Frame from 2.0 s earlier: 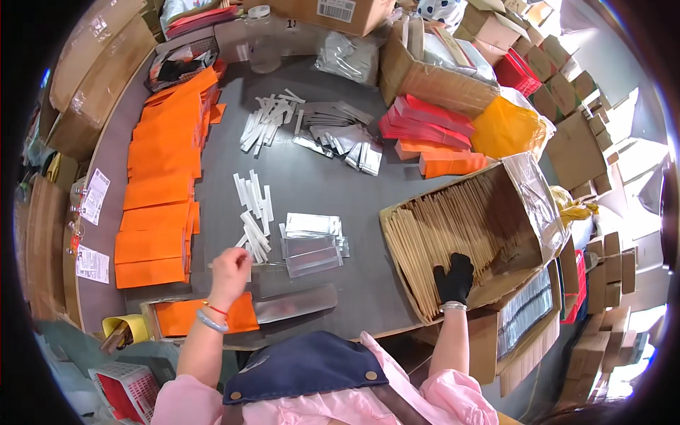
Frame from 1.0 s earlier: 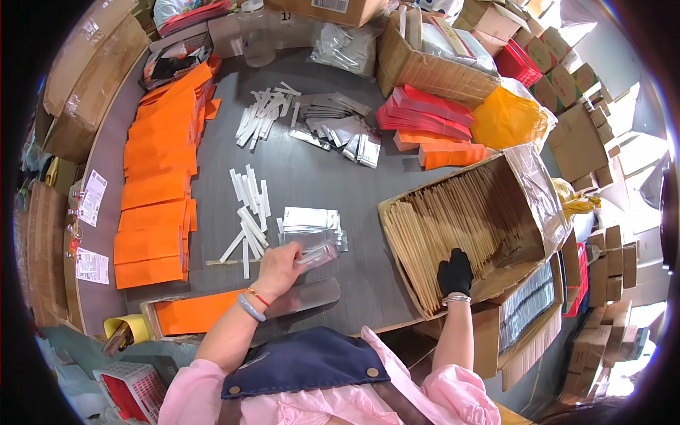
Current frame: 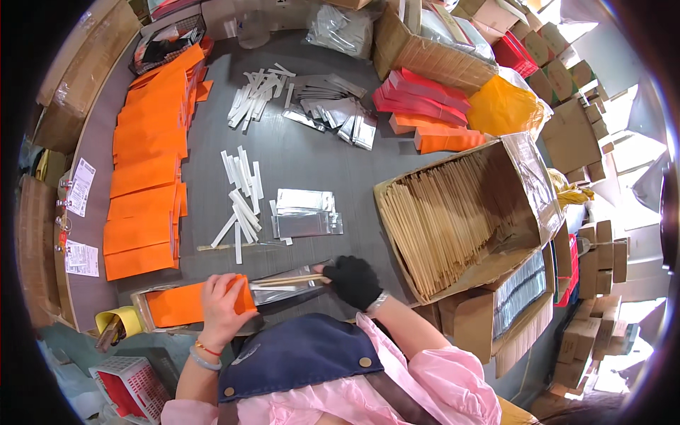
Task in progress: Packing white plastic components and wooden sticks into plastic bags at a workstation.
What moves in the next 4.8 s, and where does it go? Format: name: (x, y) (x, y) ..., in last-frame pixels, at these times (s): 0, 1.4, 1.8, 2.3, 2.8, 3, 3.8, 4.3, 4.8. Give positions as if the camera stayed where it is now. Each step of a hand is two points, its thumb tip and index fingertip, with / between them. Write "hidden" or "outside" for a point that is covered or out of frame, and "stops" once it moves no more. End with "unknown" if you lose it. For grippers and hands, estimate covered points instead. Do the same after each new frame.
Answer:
metal scoop guide: (285, 287) (310, 276) (271, 291) (290, 287) (290, 287) (290, 287) (290, 287) (302, 265) (280, 287)
orange paper sleeve: (193, 303) (135, 229) (135, 229) (135, 229) (135, 229) (135, 229) (135, 229) hidden hidden
orange paper sleeve: hidden (191, 301) (188, 301) (186, 302) (186, 302) (200, 301) (206, 302) (139, 241) (134, 230)
orange paper sleeve: hidden hidden hidden hidden hidden hidden hidden (207, 302) (188, 304)
silver foil packet: (301, 225) (301, 225) (301, 225) (301, 225) (299, 224) (292, 286) hidden hidden hidden
thin white sachet: (238, 242) (238, 242) (238, 242) (241, 233) (297, 224) (288, 285) hidden hidden hidden
wooden chopsticks: hidden hidden hidden hidden (455, 206) (355, 233) hidden hidden hidden
left hand: (254, 315)/(243, 283) (253, 294)/(223, 267) (254, 290)/(226, 261) (247, 242)/(243, 242) (288, 247)/(281, 241) (275, 295)/(271, 282) (276, 295)/(276, 271) (208, 270)/(202, 251) (254, 292)/(221, 267)
right hand: (326, 278)/(321, 271) (321, 292)/(323, 260) (272, 308)/(267, 274) (443, 253)/(450, 246) (452, 247)/(454, 248) (398, 254)/(396, 246) (283, 300)/(282, 274) (325, 284)/(328, 252) (293, 303)/(292, 270)

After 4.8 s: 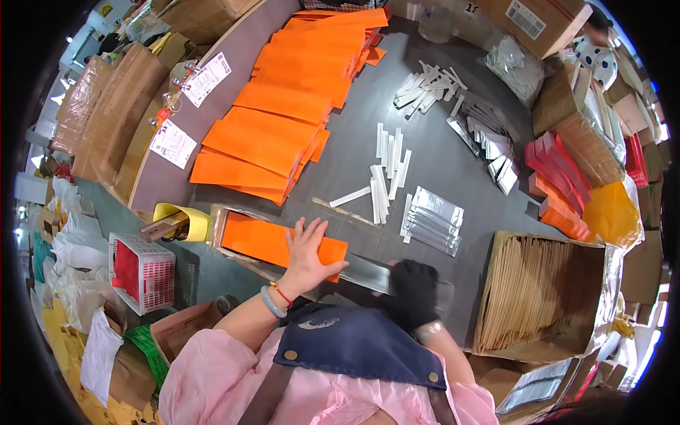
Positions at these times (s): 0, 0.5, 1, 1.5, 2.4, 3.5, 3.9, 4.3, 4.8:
metal scoop guide: (377, 276) (384, 277) (384, 277) (384, 277) (384, 277) (394, 278) (369, 276) (383, 279) (383, 279)
orange paper sleeve: (276, 244) (276, 246) (276, 246) (276, 246) (291, 251) (256, 143) stops
silver foil packet: hidden (437, 207) (437, 207) (435, 210) (390, 278) hidden hidden hidden hidden
thin white sachet: (350, 197) (358, 191) (396, 200) (434, 209) hidden hidden hidden hidden hidden
thin white sachet: hidden hidden hidden hidden (351, 199) (351, 199) (363, 197) (367, 217) (373, 245)
left hand: (344, 266)/(326, 227) (346, 201)/(344, 193) (411, 214)/(409, 210) (420, 215)/(418, 199) (356, 288)/(368, 255) (343, 265)/(324, 222) (372, 229)/(360, 212) (375, 199)/(372, 199) (429, 222)/(428, 214)
right hand: (376, 295)/(393, 267) (489, 296)/(502, 288) (505, 318)/(511, 313) (504, 316)/(508, 314) (412, 277)/(413, 274) (400, 297)/(418, 270) (394, 282)/(409, 260) (509, 320)/(518, 314) (511, 317)/(517, 316)

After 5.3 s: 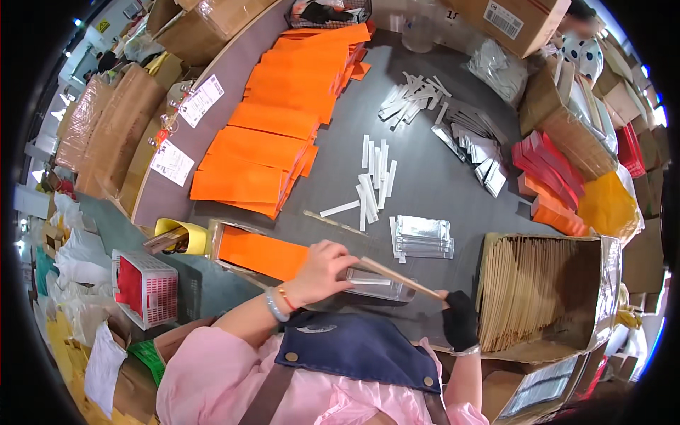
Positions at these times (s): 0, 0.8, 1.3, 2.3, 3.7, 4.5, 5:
metal scoop guide: (374, 288) (376, 284) (391, 283) (370, 287) (370, 287) (398, 269) (379, 288)
orange paper sleeve: (276, 257) (296, 266) (245, 164) (245, 164) (245, 164) hidden hidden
orange paper sleeve: hidden hidden (269, 257) (268, 258) (283, 261) (267, 192) (242, 173)
orange paper sleeve: hidden hidden hidden hidden hidden (284, 263) (267, 256)
left hand: (348, 290)/(354, 267) (351, 288)/(363, 279) (330, 273)/(319, 236) (349, 212)/(343, 210) (344, 301)/(353, 266) (300, 225)/(307, 218) (334, 275)/(316, 237)
right hand: (446, 304)/(443, 295) (381, 297)/(394, 273) (396, 304)/(415, 277) (505, 310)/(516, 302) (400, 292)/(398, 280) (406, 299)/(425, 277) (382, 307)/(399, 278)

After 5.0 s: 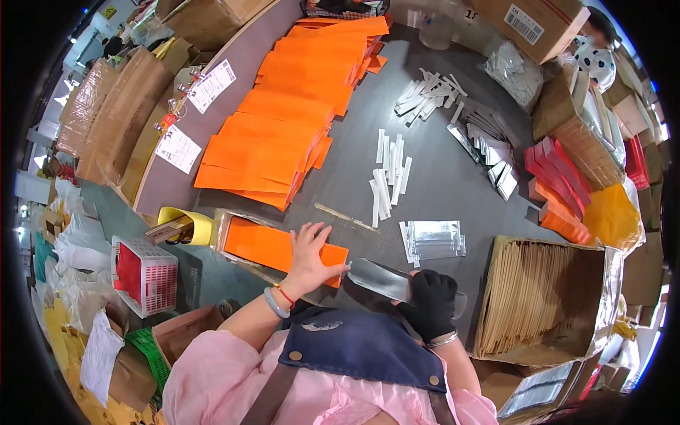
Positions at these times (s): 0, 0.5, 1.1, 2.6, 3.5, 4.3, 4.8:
metal scoop guide: (391, 284) (377, 278) stops
orange paper sleeve: (278, 246) (298, 255) stops
thin white sachet: hidden hidden (383, 234) (398, 245) (381, 253) (382, 256) (386, 257)
left hand: (346, 269)/(328, 229) (396, 237)/(403, 225) (367, 235)/(367, 232) (386, 247)/(385, 243) (369, 255)/(369, 252) (372, 259)/(372, 255) (376, 261)/(375, 257)
right hand: (392, 303)/(411, 275) (437, 293)/(450, 278) (505, 310)/(509, 307) (479, 357)/(486, 355) (487, 345)/(491, 344) (487, 335)/(492, 337) (497, 345)/(493, 345)

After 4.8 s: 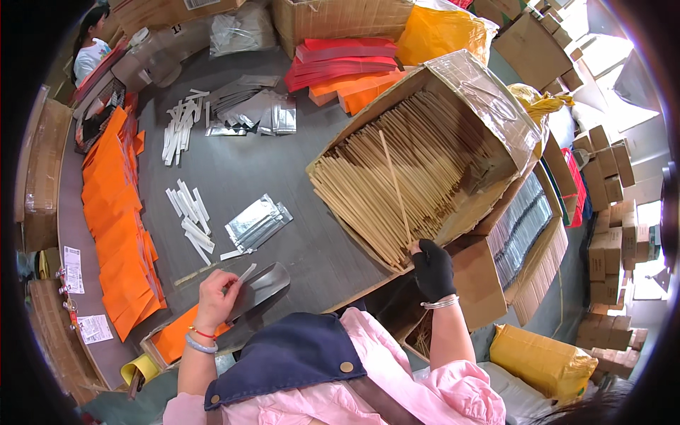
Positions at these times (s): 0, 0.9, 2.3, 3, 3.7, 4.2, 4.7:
metal scoop guide: (258, 291) (258, 291) (258, 291) (258, 291) (258, 291) (258, 291) (247, 267)
orange paper sleeve: (183, 333) (183, 333) (183, 333) (183, 333) (176, 330) (182, 332) (149, 307)
silver foil packet: hidden (254, 214) (257, 217) (263, 288) (258, 293) (267, 290) hidden
thin white sachet: (246, 273) (256, 264) (253, 224) (257, 287) (259, 293) hidden hidden
wooden chopsticks: hidden hidden hidden hidden (288, 262) (264, 284) hidden
left hand: (238, 284)/(235, 282) (245, 275)/(243, 272) (249, 233)/(242, 224) (246, 299)/(237, 287) (238, 330)/(218, 299) (255, 315)/(235, 286) (191, 300)/(192, 290)
right hand: (414, 246)/(413, 248) (440, 366)/(451, 359) (426, 197)/(431, 184) (407, 216)/(412, 212) (338, 254)/(327, 245) (287, 275)/(282, 267) (288, 284)/(278, 253)

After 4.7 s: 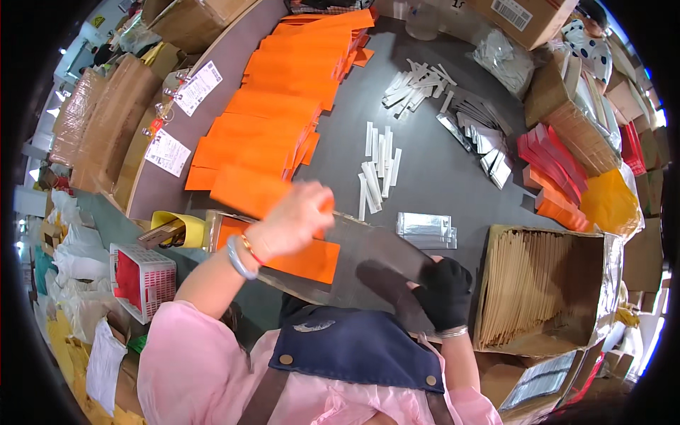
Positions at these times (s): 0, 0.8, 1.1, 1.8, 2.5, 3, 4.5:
metal scoop guide: (395, 253) (353, 269) (379, 274) (379, 274) (379, 274) (379, 268) (417, 269)
orange paper sleeve: (266, 199) (240, 152) (240, 152) (240, 152) (240, 152) (240, 152) hidden
orange paper sleeve: (289, 253) (275, 246) (265, 247) (265, 247) (282, 253) (281, 236) (240, 150)
silver foil packet: hidden (423, 223) (423, 223) (422, 237) (384, 277) hidden hidden
thin white sachet: (387, 235) (387, 235) (394, 243) (418, 236) hidden hidden hidden
left hand: (312, 230)/(325, 223) (350, 258)/(345, 227) (381, 238)/(380, 234) (402, 242)/(397, 232) (348, 290)/(361, 253) (341, 266)/(346, 262) (398, 233)/(394, 230)
right hand: (407, 290)/(425, 264) (359, 285)/(370, 255) (505, 298)/(514, 292) (518, 315)/(522, 312) (408, 283)/(408, 272) (393, 292)/(409, 264) (517, 311)/(522, 310)

